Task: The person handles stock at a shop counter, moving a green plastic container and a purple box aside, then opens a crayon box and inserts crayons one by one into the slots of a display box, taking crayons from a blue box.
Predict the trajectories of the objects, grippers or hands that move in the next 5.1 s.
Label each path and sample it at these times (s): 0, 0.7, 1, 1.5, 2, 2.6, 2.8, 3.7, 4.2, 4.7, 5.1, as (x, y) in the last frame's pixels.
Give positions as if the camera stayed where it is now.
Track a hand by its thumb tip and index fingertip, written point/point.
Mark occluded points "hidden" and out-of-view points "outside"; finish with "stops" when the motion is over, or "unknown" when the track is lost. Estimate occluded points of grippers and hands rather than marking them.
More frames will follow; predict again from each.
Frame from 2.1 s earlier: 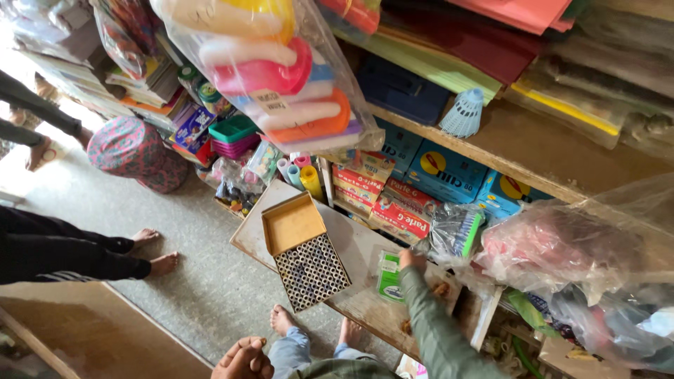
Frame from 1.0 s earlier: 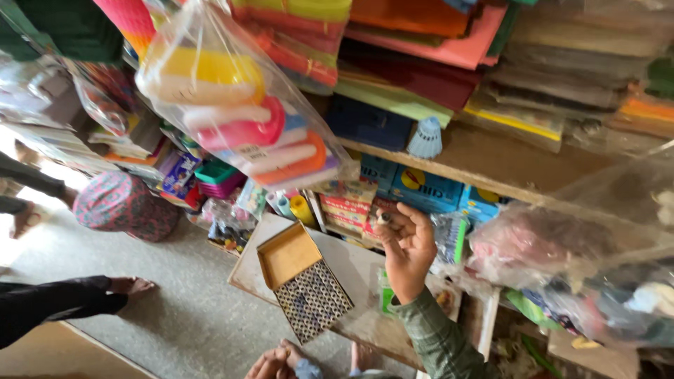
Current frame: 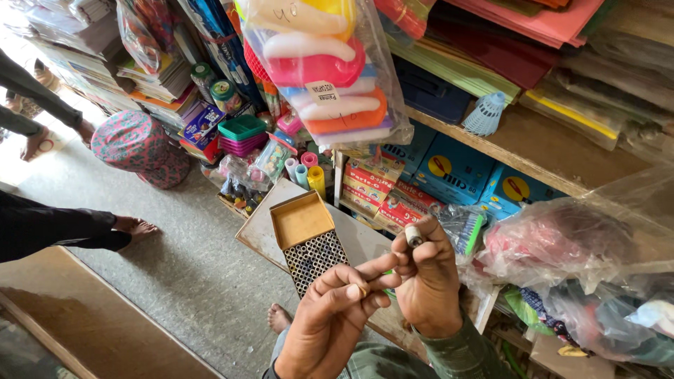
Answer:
blue cardboard box of dark thread spools: (517, 193) (517, 193) (517, 193) (517, 193) (517, 193) (495, 172) (492, 175) (366, 280) (320, 271) (321, 267) (314, 271)
small grey thread spool: (414, 236) (415, 82) hidden hidden hidden hidden hidden hidden hidden hidden hidden
left hand: (354, 287)/(359, 289) (278, 301)/(285, 300) (281, 299)/(290, 297) (282, 311)/(292, 312) (261, 308)/(271, 305) (285, 311)/(290, 308) (281, 321)/(287, 319) (263, 317)/(270, 314) (293, 294)/(294, 295) (315, 288)/(312, 288) (305, 295)/(305, 296)
right hand: (425, 248)/(416, 235) (415, 85)/(421, 78) (366, 52)/(372, 30) (411, 177)/(407, 169) (500, 172)/(492, 176) (508, 166)/(495, 169) (516, 168)/(500, 170) (385, 287)/(376, 286) (299, 296)/(296, 301) (333, 277)/(343, 258) (327, 269)/(333, 260)

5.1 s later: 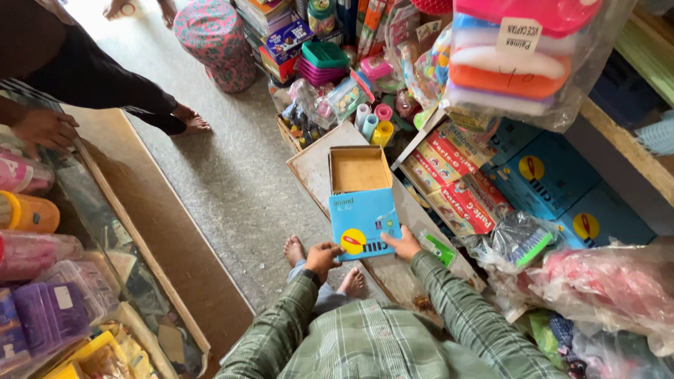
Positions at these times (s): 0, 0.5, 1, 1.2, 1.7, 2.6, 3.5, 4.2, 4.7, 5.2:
blue cardboard box of dark thread spools: (364, 223) (362, 216) (364, 213) (345, 208) stops
blue cardboard box of maroon thread spools: (544, 175) (544, 175) (544, 175) (544, 175) (550, 172) (425, 229) (367, 211) (365, 211) stops
left hand: (347, 241)/(347, 242) (294, 209)/(296, 208) (338, 240)/(341, 237) (325, 241)/(321, 234) (290, 242)/(294, 242) (345, 241)/(351, 242) (288, 213)/(290, 213) (338, 243)/(341, 242) (339, 240)/(340, 240) (339, 233)/(341, 233)
right hand: (376, 226)/(383, 220) (439, 200)/(428, 202) (403, 227)/(398, 230) (491, 183)/(477, 195) (578, 183)/(559, 182) (443, 249)/(443, 244) (483, 199)/(460, 201) (393, 243)/(387, 240) (347, 215)/(354, 212) (362, 210)/(368, 209)

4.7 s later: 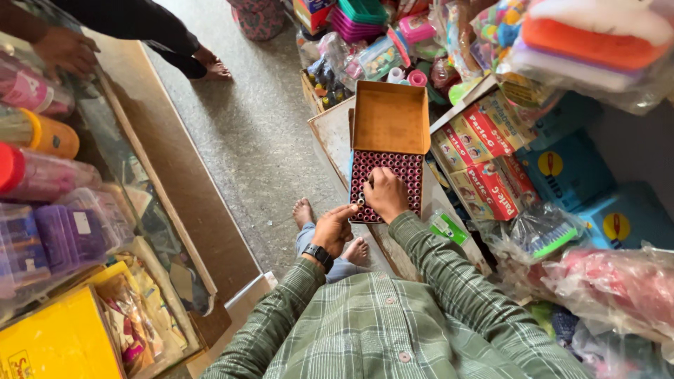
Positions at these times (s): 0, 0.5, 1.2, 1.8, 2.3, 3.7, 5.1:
yellow thread spool with blue label: hidden (378, 182) (394, 188) (378, 174) (400, 203) (385, 212) (377, 179)
left hand: (355, 206)/(356, 206) (356, 199)/(358, 199) (373, 192)/(368, 199) (340, 193)/(339, 197) (369, 192)/(375, 191) (271, 236)/(280, 235) (331, 174)/(335, 175)
right hand: (367, 182)/(374, 180) (384, 179)/(390, 178) (412, 189)/(407, 186) (382, 177)/(384, 169) (409, 218)/(399, 201) (396, 250)/(398, 205) (376, 177)/(379, 173)

